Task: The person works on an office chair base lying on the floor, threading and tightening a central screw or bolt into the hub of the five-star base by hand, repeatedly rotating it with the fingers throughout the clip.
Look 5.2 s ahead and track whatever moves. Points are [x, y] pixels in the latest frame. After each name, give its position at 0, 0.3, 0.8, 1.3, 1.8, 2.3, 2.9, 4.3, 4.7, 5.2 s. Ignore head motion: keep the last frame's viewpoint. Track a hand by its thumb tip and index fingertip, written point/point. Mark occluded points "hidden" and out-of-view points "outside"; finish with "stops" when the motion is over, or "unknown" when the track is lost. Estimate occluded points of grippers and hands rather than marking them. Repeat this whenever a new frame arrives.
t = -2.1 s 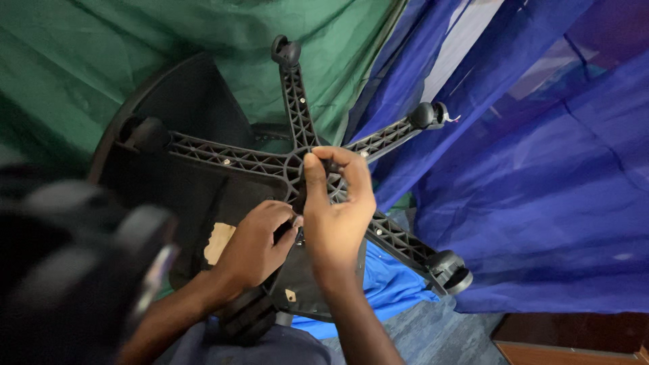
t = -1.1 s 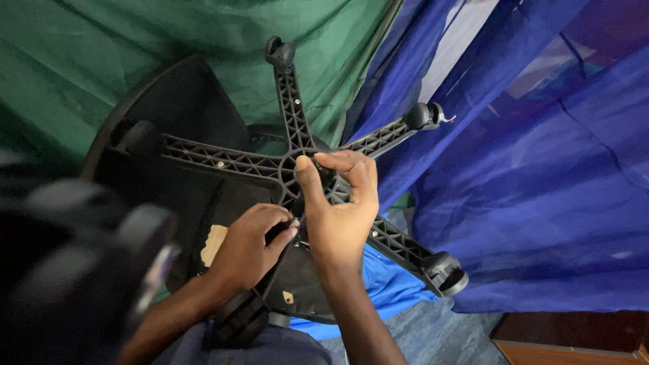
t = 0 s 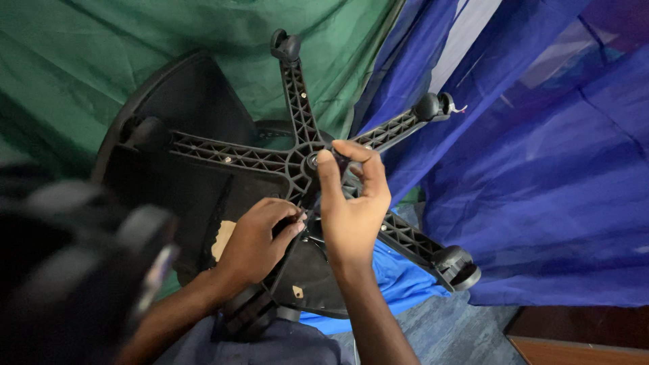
right hand: [326, 156]/[336, 150] [325, 152]/[333, 148] [312, 154]/[327, 150] [308, 151]/[322, 149] [316, 155]/[324, 150] [315, 156]/[315, 146] [328, 156]/[322, 149] [317, 155]/[327, 151] [329, 159]/[326, 151] [328, 157]/[330, 147]

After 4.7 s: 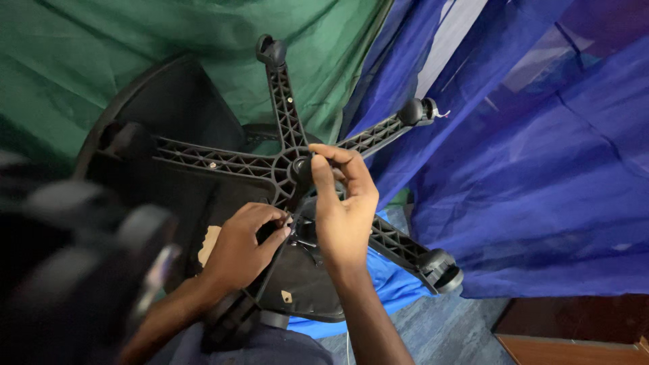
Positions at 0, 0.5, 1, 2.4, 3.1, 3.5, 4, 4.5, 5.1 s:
right hand: [318, 159]/[315, 151] [316, 157]/[318, 148] [315, 154]/[316, 148] [311, 157]/[316, 150] [313, 153]/[310, 147] [306, 151]/[316, 150] [307, 156]/[316, 152] stops

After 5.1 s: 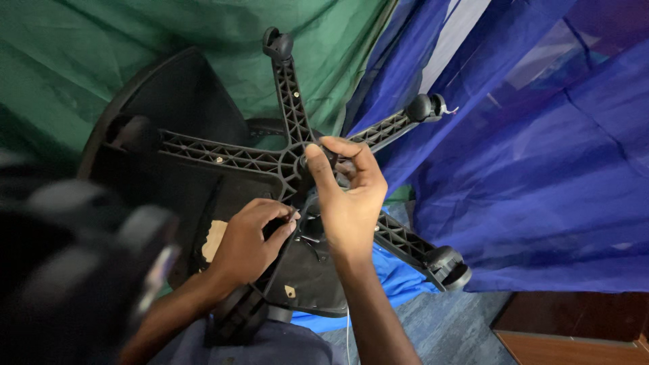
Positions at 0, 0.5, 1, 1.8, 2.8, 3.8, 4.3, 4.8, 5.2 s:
right hand: [316, 150]/[323, 146] [316, 151]/[315, 143] [319, 154]/[315, 145] [305, 158]/[315, 154] [312, 159]/[320, 149] [326, 164]/[325, 150] [329, 163]/[334, 148] [316, 159]/[329, 149] [305, 159]/[318, 153]

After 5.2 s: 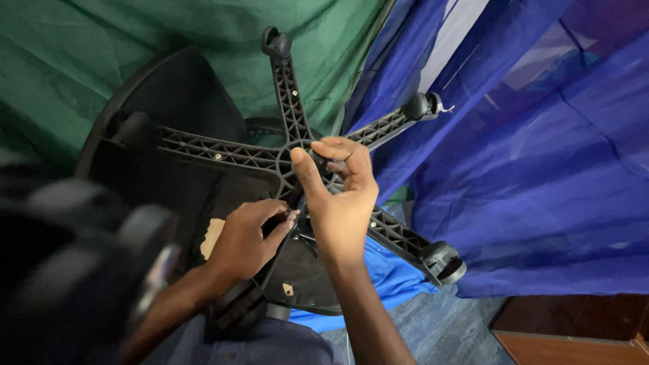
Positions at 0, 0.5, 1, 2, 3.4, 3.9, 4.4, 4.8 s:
black-handled screwdriver: [299, 189] [305, 185] [306, 179] [309, 178] [303, 185] [303, 186] [301, 188] [306, 181]
right hand: [302, 156]/[314, 150] [317, 153]/[322, 147] [315, 152]/[317, 143] [322, 150]/[322, 143] [309, 150]/[319, 147] [309, 151]/[319, 147] [307, 153]/[318, 146] [317, 156]/[317, 145]

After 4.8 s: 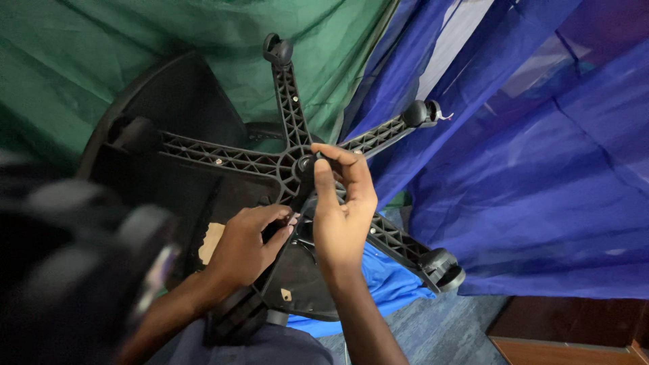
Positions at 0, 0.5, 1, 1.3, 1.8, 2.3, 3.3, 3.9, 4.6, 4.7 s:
right hand: [318, 163]/[318, 152] [327, 158]/[327, 147] [323, 156]/[328, 153] [326, 160]/[330, 159] [323, 158]/[322, 149] [319, 154]/[315, 146] [317, 152]/[320, 150] [317, 154]/[325, 153] [318, 155]/[316, 149] [317, 157]/[315, 149]

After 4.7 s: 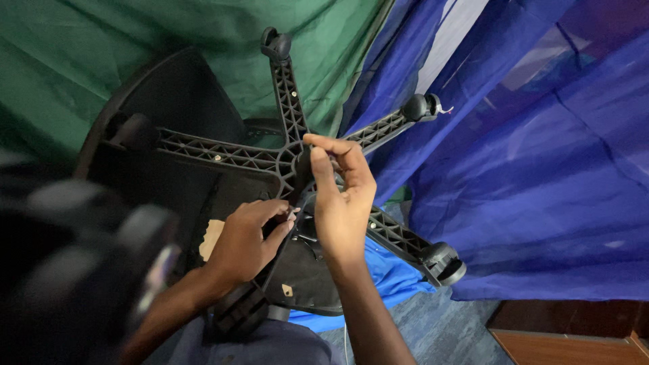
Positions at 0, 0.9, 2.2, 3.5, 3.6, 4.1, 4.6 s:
right hand: [314, 150]/[312, 143] [313, 150]/[313, 143] [324, 151]/[321, 144] [309, 155]/[319, 152] [314, 154]/[320, 146] [312, 151]/[315, 145] [313, 151]/[324, 148]

